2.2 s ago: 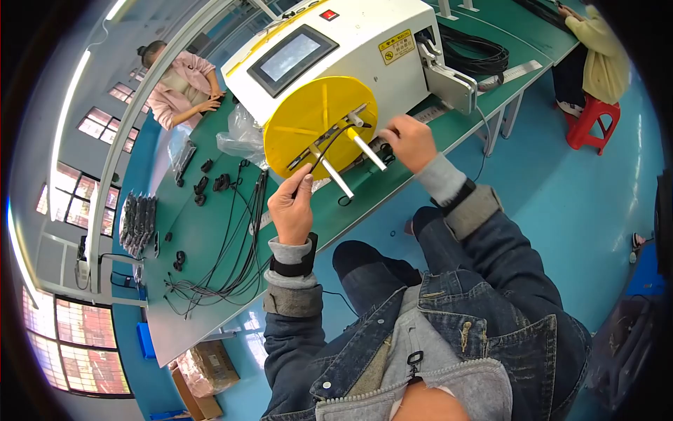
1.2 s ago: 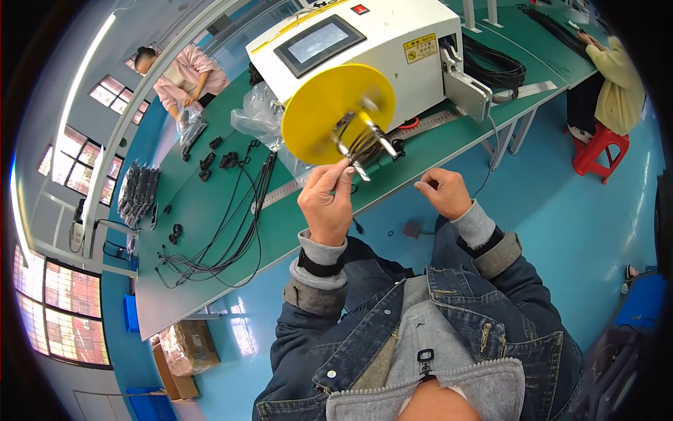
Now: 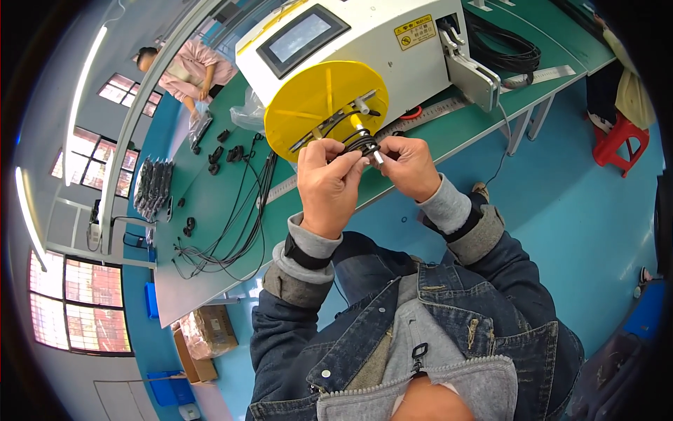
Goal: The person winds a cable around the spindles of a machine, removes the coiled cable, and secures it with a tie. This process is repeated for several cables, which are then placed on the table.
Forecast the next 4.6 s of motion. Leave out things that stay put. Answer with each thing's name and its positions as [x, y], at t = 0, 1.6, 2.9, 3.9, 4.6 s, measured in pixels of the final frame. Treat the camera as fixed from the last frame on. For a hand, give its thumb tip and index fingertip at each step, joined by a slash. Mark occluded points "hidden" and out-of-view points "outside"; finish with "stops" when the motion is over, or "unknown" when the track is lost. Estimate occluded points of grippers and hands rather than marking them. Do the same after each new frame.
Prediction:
black cable: [360, 144] [364, 143] [407, 219] [391, 216] [365, 232]
left hand: [362, 167]/[356, 159] [358, 150]/[346, 154] [413, 233]/[412, 237] [387, 225]/[382, 218] [386, 247]/[383, 242]
right hand: [370, 161]/[377, 160] [358, 150]/[357, 153] [405, 221]/[407, 213] [406, 215]/[407, 211] [377, 231]/[374, 222]

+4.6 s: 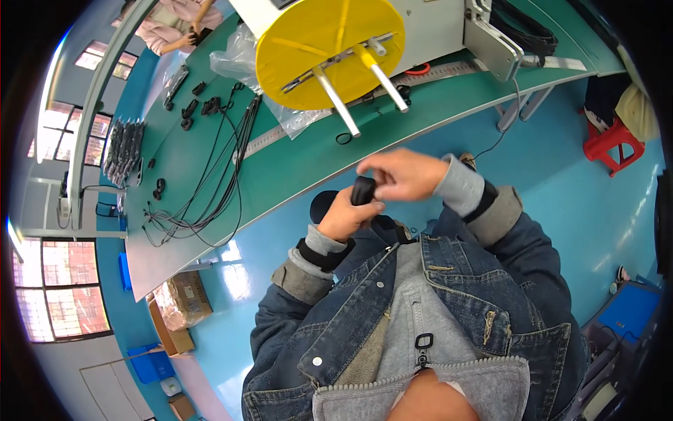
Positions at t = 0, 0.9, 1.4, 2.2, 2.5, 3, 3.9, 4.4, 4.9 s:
black cable: [363, 191] [340, 168] [368, 183] [366, 174] [359, 186] [195, 109] [168, 130] hidden hidden
black cable: hidden hidden hidden hidden hidden hidden [185, 136] [190, 169] [333, 120]
black elastic tie: [343, 138] [369, 182] [361, 162] [365, 162] hidden hidden hidden hidden hidden
left hand: [385, 209]/[380, 203] [365, 172]/[357, 163] [388, 201]/[381, 185] [387, 195]/[381, 178] [383, 198]/[371, 164] [184, 103]/[195, 102] [168, 154]/[166, 157] [179, 167]/[178, 157] [283, 150]/[288, 139]
right hand: [377, 190]/[373, 180] [382, 182]/[378, 190] [378, 181]/[360, 158] [375, 184]/[352, 154] [372, 201]/[358, 176] [415, 192]/[414, 193] [402, 201]/[402, 204] [406, 179]/[406, 141] [419, 115]/[411, 91]

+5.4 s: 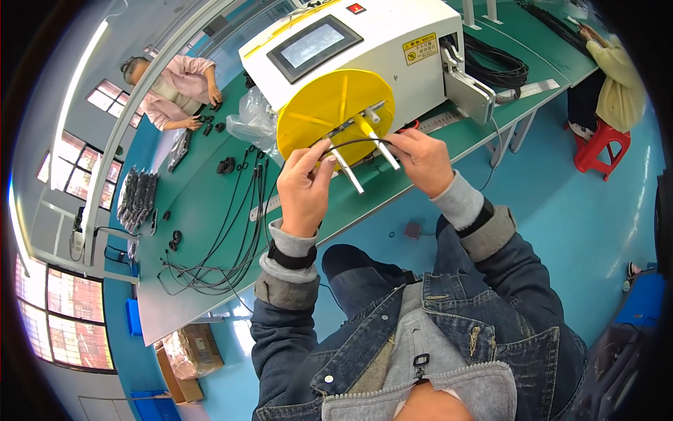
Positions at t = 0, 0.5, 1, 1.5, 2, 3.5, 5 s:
black cable: [352, 142] [346, 131] [329, 145] [346, 147] [357, 146] [361, 152] [367, 145]
left hand: [326, 156]/[324, 145] [323, 155]/[322, 147] [315, 164]/[312, 155] [326, 184]/[321, 172] [358, 169]/[352, 156] [383, 178]/[374, 169] [365, 154]/[353, 151]
right hand: [393, 149]/[393, 139] [376, 123]/[382, 120] [427, 143]/[430, 143] [423, 168]/[425, 169] [396, 169]/[401, 170] [387, 164]/[394, 160] [370, 149]/[371, 143]

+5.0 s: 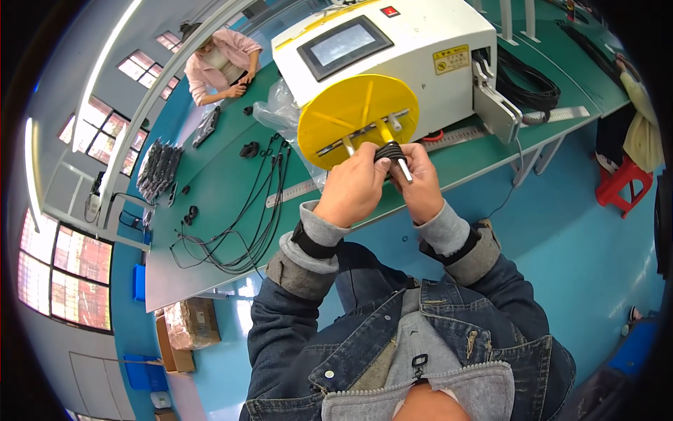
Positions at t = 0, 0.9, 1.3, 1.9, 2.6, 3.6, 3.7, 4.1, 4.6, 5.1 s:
black cable: [388, 154] [407, 233] [407, 235] [406, 234] [399, 246] [393, 260] [390, 254] [369, 227] [374, 229] [396, 242]
black elastic tie: hidden hidden hidden hidden hidden hidden hidden hidden [397, 233] [404, 221]
left hand: [385, 162]/[374, 158] [422, 229]/[425, 231] [419, 243]/[412, 244] [405, 240]/[403, 240] [394, 248]/[393, 253] [410, 273]/[403, 275] [403, 268]/[400, 268] [388, 238]/[387, 230] [392, 234]/[390, 225] [407, 258]/[404, 244]
right hand: [391, 158]/[393, 152] [418, 218]/[422, 212] [411, 236]/[411, 228] [422, 232]/[417, 223] [415, 242]/[409, 228] [398, 254]/[396, 244] [398, 252]/[390, 239] [383, 176]/[385, 172] [400, 231]/[394, 232] [410, 250]/[406, 230]

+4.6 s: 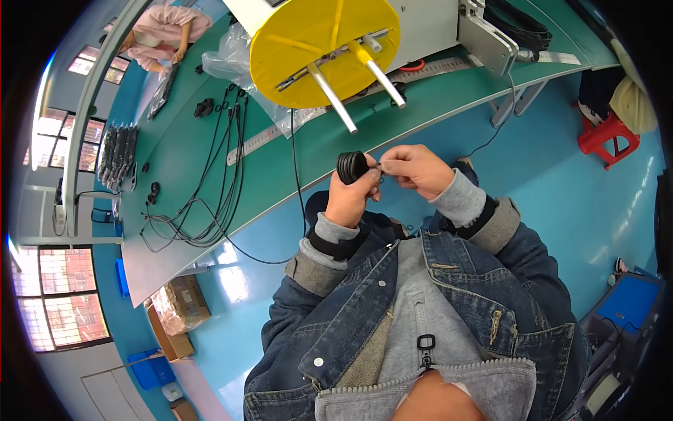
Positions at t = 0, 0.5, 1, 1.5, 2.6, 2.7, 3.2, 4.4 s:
black cable: [352, 167] [379, 181] [356, 182] [363, 187] [370, 199] [369, 198] [375, 205] [380, 200]
black elastic tie: [380, 169] [388, 155] [377, 175] hidden hidden hidden hidden hidden
left hand: [374, 172]/[370, 162] [394, 198]/[388, 182] [378, 203]/[377, 163] [383, 211]/[385, 189] [353, 164]/[385, 186] [352, 164]/[384, 186] [373, 175]/[388, 203] [396, 220]/[388, 217]
right hand: [384, 167]/[376, 170] [399, 189]/[391, 166] [387, 191]/[377, 174] [383, 181]/[361, 150] [368, 173]/[353, 169] [370, 175]/[357, 169] [382, 189]/[386, 180] [376, 195]/[382, 187]

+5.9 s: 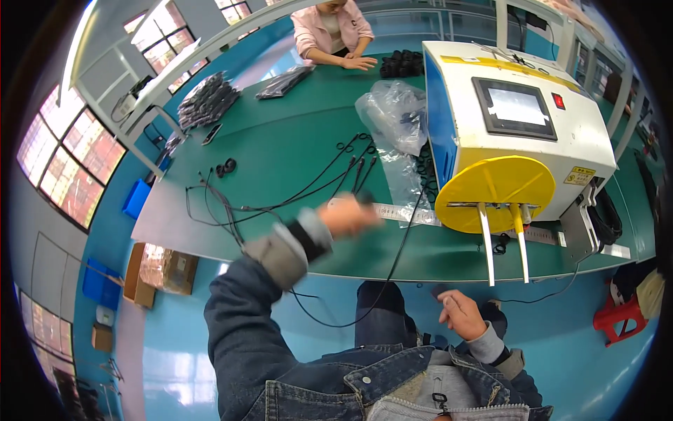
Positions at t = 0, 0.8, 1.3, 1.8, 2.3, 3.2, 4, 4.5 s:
black cable: [364, 199] [300, 114] stops
black cable: [395, 263] [397, 227] [334, 235] [374, 336] [458, 322] [499, 216] [500, 234] [507, 241]
left hand: [373, 218]/[365, 224] [392, 241]/[384, 235] [327, 225]/[333, 221] [308, 345]/[314, 345] [428, 318]/[443, 303] [478, 221]/[477, 213] [463, 244]/[462, 229] [473, 262]/[475, 247]
right hand: [445, 301]/[439, 300] [416, 323]/[418, 318] [433, 329]/[435, 318] [451, 305]/[459, 283] [480, 330]/[488, 324] [510, 221]/[516, 220] [509, 278]/[511, 282] [505, 277]/[505, 280]

